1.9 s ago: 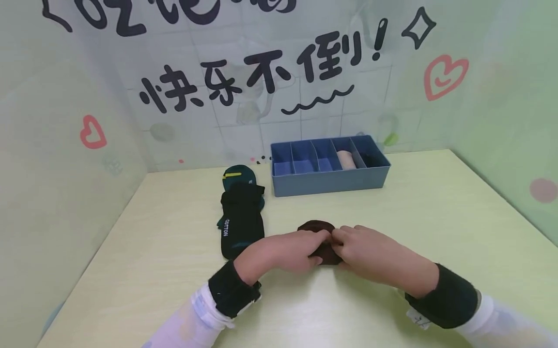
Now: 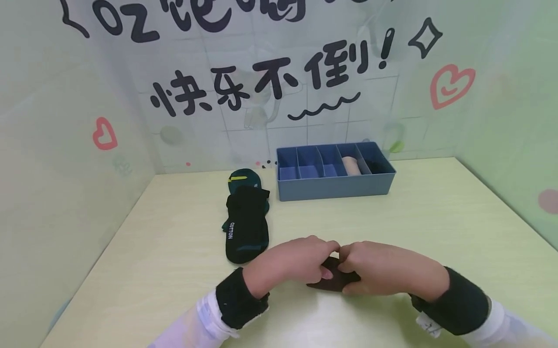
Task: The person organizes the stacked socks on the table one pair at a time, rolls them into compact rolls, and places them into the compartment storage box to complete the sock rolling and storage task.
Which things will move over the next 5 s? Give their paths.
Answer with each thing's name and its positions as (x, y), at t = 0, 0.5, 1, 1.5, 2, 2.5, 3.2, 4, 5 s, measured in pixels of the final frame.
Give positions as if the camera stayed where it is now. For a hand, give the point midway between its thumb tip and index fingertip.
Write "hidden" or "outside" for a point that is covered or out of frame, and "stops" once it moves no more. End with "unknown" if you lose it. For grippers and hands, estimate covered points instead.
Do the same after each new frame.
brown pair of socks: (336, 276) (336, 275) (338, 274) (337, 267) (333, 170) stops
black pair of socks with white lettering: (247, 225) (247, 225) (247, 225) (247, 225) (247, 225) (247, 225) (247, 225) (250, 224) (282, 186)
left hand: (329, 263) (336, 245) (336, 245) (331, 241) (286, 213) (271, 227) (268, 226) (247, 200) (266, 179)
right hand: (339, 283) (336, 282) (333, 274) (332, 265) (333, 168) (325, 158) (320, 169) (301, 193) (303, 200)

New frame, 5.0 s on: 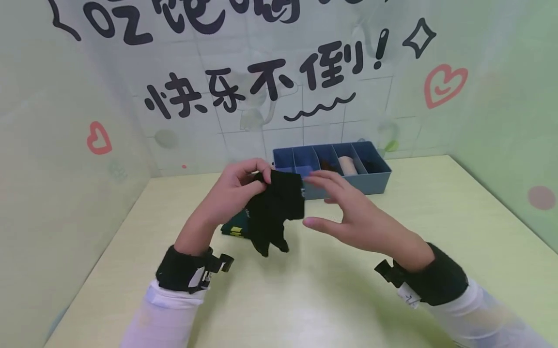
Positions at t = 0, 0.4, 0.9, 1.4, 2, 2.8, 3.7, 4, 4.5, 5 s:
black pair of socks with white lettering: hidden (284, 226) (340, 206) (338, 236) (327, 253) (326, 236) stops
left hand: (263, 181) (277, 193) (289, 206) (301, 222) (303, 268) (304, 285) (306, 290) (311, 278) (308, 270) (308, 263)
right hand: (300, 202) (307, 199) (347, 164) (306, 267) (320, 291) (319, 279) (326, 278) (325, 275) (323, 267) (325, 268)

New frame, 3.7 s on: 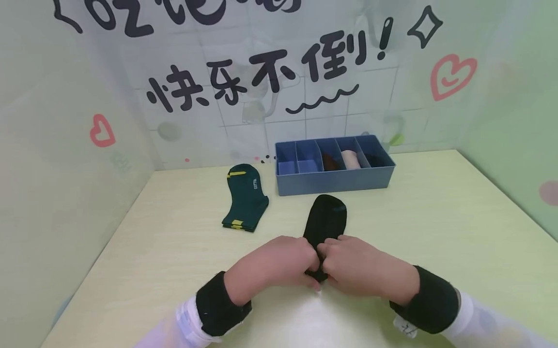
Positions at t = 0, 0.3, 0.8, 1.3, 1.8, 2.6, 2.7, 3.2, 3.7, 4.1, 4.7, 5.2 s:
black pair of socks with white lettering: (323, 232) (325, 229) (324, 230) (324, 230) (321, 236) (322, 242) (323, 242) (322, 243) (324, 248) (322, 250) (321, 246) (321, 245)
left hand: (307, 281) (312, 270) (310, 262) (310, 255) (310, 269) (309, 283) (308, 282) (308, 273) (309, 277) (309, 274) (304, 261) (302, 262)
right hand: (328, 270) (327, 267) (325, 259) (327, 260) (328, 267) (323, 273) (324, 271) (330, 274) (328, 281) (327, 280) (325, 269) (326, 271)

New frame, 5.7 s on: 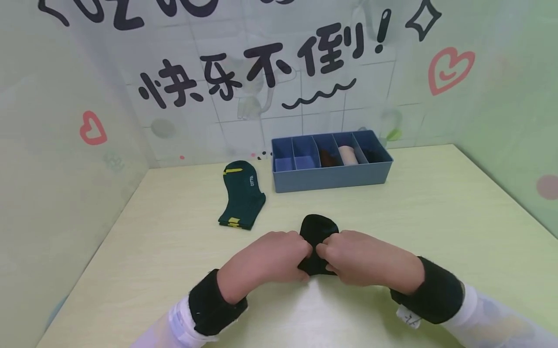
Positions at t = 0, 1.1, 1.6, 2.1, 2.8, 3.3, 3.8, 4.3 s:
left hand: (300, 270) (307, 266) (303, 264) (301, 258) stops

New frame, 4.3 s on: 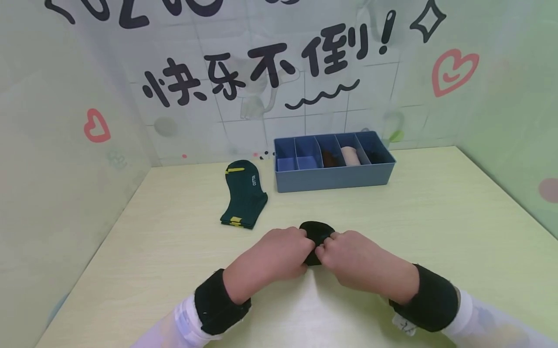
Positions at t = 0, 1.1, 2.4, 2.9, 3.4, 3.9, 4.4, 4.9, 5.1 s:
black pair of socks with white lettering: (316, 241) (318, 252) (316, 258) (324, 268) (324, 268) (325, 269) (321, 272) (312, 207) (308, 157)
left hand: (301, 256) (304, 263) (305, 253) (311, 255) (310, 258) (309, 261) (303, 263) (275, 218) (253, 220)
right hand: (326, 255) (327, 261) (320, 259) (326, 268) (325, 267) (325, 268) (319, 274) (310, 204) (308, 160)

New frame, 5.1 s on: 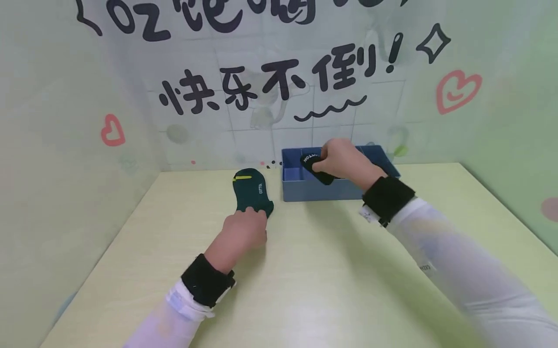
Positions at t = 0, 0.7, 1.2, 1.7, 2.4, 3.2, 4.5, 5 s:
green pair of socks with yellow stripes: (252, 196) (256, 205) (258, 208) (278, 224) (315, 235) (315, 235) (311, 228) (318, 236)
left hand: (261, 226) (271, 233) (274, 239) (284, 258) (313, 281) (315, 276) (314, 263) (315, 276)
right hand: (316, 169) (304, 175) (297, 179) (300, 264) (332, 283) (338, 279) (327, 265) (341, 276)

